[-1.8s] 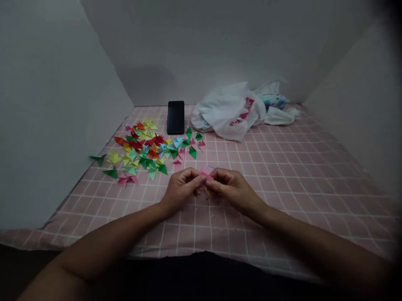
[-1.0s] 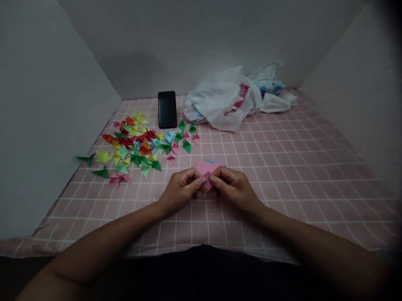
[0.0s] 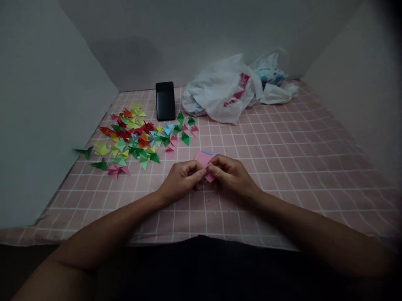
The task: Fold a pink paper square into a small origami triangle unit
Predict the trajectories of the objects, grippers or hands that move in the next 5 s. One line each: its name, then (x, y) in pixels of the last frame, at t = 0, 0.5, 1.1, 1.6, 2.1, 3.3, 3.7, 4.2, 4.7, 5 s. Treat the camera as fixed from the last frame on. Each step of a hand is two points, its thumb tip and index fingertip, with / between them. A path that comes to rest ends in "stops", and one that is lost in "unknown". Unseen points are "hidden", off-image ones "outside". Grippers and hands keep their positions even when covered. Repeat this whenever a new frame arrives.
folded pink origami paper: (209, 174) (205, 168) (207, 166) (207, 166) (206, 167) stops
left hand: (210, 172)/(205, 180) (204, 165)/(200, 172) (205, 174)/(206, 165) (204, 173)/(206, 167) (202, 173)/(204, 167) (203, 174)/(205, 166) (203, 175)/(204, 170) (204, 173)/(203, 173) (203, 171)/(199, 173) (201, 171)/(198, 172)
right hand: (207, 165)/(212, 176) (206, 164)/(212, 175) (211, 160)/(213, 176) (210, 161)/(213, 175) (209, 163)/(211, 176) (209, 165)/(210, 177) (209, 165)/(210, 177) (207, 169)/(213, 175) (208, 173)/(212, 179) (208, 175)/(211, 181)

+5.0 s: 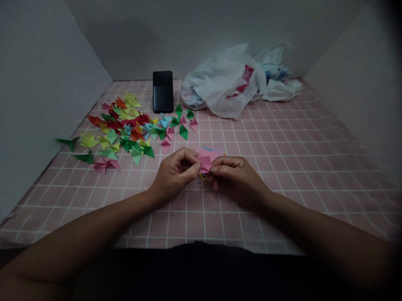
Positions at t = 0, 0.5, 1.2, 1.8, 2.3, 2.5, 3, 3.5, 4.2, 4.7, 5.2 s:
left hand: (201, 166)/(197, 166) (202, 165)/(198, 167) (199, 163)/(196, 164) (201, 163)/(196, 164) (202, 163)/(196, 163) (202, 164)/(195, 164) (202, 166)/(196, 167) (203, 166)/(195, 168) (205, 168)/(192, 155) (209, 169)/(198, 173) (209, 169)/(200, 173)

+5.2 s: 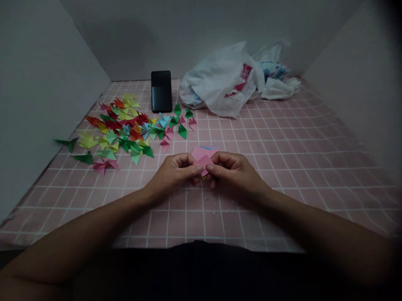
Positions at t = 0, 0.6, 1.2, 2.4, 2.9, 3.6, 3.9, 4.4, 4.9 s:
left hand: (208, 168)/(199, 172) (206, 162)/(199, 171) (205, 162)/(198, 171) (203, 167)/(197, 157) (203, 167)/(200, 158) (205, 168)/(201, 165) stops
right hand: (204, 165)/(209, 173) (210, 156)/(211, 168) (216, 150)/(209, 160) (204, 165)/(210, 171) (204, 166)/(209, 171) (203, 166)/(210, 172) (205, 165)/(209, 167) (207, 167)/(209, 164) (209, 168)/(211, 168)

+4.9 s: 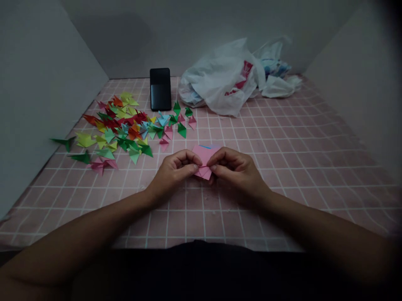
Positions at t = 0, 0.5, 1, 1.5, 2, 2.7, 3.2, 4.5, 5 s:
right hand: (209, 168)/(211, 168) (210, 161)/(210, 158) (207, 160)/(211, 170) (205, 167)/(207, 164) (208, 166)/(209, 165) (208, 167)/(208, 167) (209, 167)/(207, 169) (203, 163)/(211, 171) (208, 157)/(210, 169)

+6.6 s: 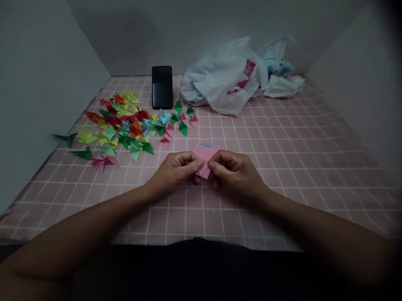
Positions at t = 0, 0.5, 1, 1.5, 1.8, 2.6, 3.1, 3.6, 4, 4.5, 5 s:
left hand: (207, 164)/(200, 171) (201, 154)/(195, 166) (208, 163)/(202, 169) (210, 168)/(203, 171) (209, 165)/(203, 171) (208, 166)/(203, 169) (209, 168)/(203, 175) (209, 175)/(200, 178) (209, 164)/(198, 168) (207, 162)/(197, 170) (207, 161)/(194, 169)

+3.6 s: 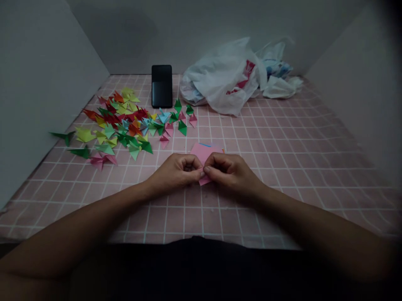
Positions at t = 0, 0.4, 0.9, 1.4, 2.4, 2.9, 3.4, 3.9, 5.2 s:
folded pink origami paper: (204, 176) (201, 165) (201, 165) (200, 163) (202, 163) (202, 161) (202, 166) stops
left hand: (208, 174)/(199, 177) (208, 163)/(197, 167) (206, 161)/(196, 169) (206, 160)/(194, 168) (205, 167)/(209, 158) (204, 163)/(202, 171) (206, 164)/(202, 165) (203, 162)/(199, 159) (197, 164)/(199, 164)
right hand: (204, 170)/(208, 177) (202, 160)/(209, 174) (204, 163)/(208, 175) (202, 163)/(210, 169) (207, 159)/(215, 167) (204, 164)/(209, 171) (201, 166)/(210, 168) (207, 166)/(211, 161) (207, 163)/(211, 159)

